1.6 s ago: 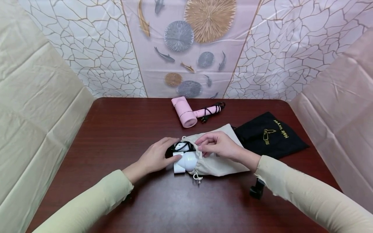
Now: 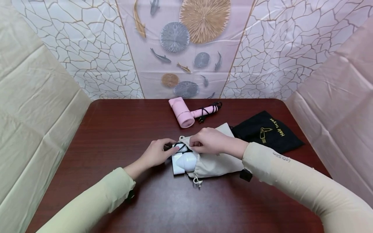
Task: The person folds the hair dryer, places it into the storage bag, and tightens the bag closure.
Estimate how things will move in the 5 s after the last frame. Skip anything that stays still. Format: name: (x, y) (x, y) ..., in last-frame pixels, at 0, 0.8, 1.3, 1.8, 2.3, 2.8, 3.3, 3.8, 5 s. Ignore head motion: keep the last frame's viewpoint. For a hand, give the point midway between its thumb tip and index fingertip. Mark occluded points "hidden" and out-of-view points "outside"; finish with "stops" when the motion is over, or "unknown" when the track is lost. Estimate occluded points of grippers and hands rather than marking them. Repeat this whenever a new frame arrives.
white hair dryer with black cord: (184, 161) (185, 161) (185, 157) (186, 156) (188, 156) (189, 155) (190, 155) (189, 153) hidden
left hand: (182, 144) (184, 146) (182, 142) (186, 141) (185, 143) (182, 144) (186, 148) (189, 151) (185, 143)

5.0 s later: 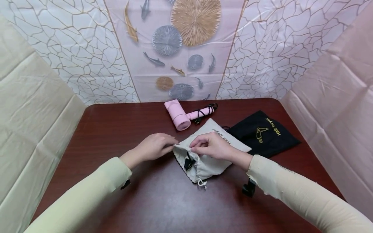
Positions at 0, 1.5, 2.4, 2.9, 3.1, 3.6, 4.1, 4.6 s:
cream drawstring storage bag: (210, 157) (207, 154) (202, 156) (201, 156) (200, 156) (200, 156) (200, 155) (201, 153)
left hand: (180, 146) (195, 174) (191, 181) (181, 180) (179, 181) (177, 178) (177, 172) (178, 168)
right hand: (195, 149) (222, 173) (223, 165) (228, 180) (225, 182) (226, 181) (230, 181) (230, 173)

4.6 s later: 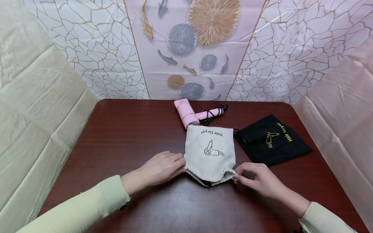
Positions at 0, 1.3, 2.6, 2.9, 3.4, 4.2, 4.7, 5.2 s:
cream drawstring storage bag: (210, 154) (210, 151) (210, 135) (209, 135) (209, 140) (208, 153) stops
left hand: (186, 168) (184, 167) (153, 127) (144, 125) (145, 136) (181, 155) (215, 162) (219, 168)
right hand: (238, 177) (247, 171) (281, 149) (284, 153) (274, 167) (254, 163) (246, 167) (244, 157)

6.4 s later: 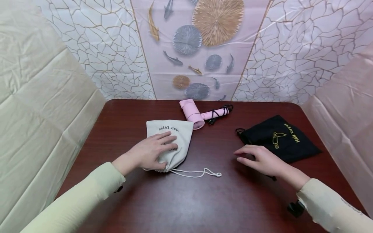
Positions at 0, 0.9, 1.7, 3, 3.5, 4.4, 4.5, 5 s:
cream drawstring storage bag: (169, 144) (154, 129) stops
pink hair dryer with black cord: (196, 116) (196, 116) (197, 117) (206, 129) (209, 133) (209, 134) (210, 134) (207, 141)
left hand: (176, 155) (162, 137) (194, 119) (209, 131) (212, 134) (210, 134) (210, 134) (208, 140)
right hand: (239, 155) (237, 153) (237, 154) (244, 158) (244, 158) (243, 157) (243, 155) (238, 137)

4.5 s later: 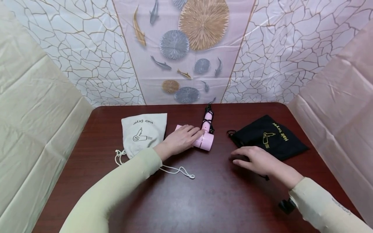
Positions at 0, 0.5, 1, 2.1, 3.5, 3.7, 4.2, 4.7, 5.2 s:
pink hair dryer with black cord: (201, 138) (199, 145) (200, 153) (203, 157) (205, 161) (202, 162) (196, 156) (191, 148) (191, 145)
left hand: (202, 137) (199, 144) (200, 152) (203, 157) (205, 163) (204, 164) (199, 159) (197, 151) (199, 149)
right hand: (235, 157) (230, 139) (221, 123) (210, 123) (194, 133) (192, 136) (200, 131) (217, 131) (235, 134)

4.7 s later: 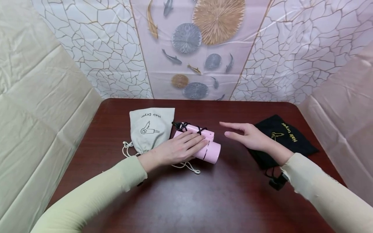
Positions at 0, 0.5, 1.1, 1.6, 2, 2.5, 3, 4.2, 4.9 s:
pink hair dryer with black cord: (199, 144) (199, 142) (199, 142) (202, 145) (204, 144) (205, 144) (205, 144) (207, 140) (202, 142)
black drawstring storage bag: (277, 140) (277, 140) (277, 140) (277, 140) (277, 141) (278, 141) (278, 141) (250, 134) (255, 140)
left hand: (205, 147) (206, 145) (208, 146) (212, 150) (214, 149) (211, 149) (209, 150) (210, 144) (205, 145)
right hand: (226, 128) (244, 133) (257, 139) (254, 146) (254, 147) (260, 148) (262, 147) (252, 134) (241, 154)

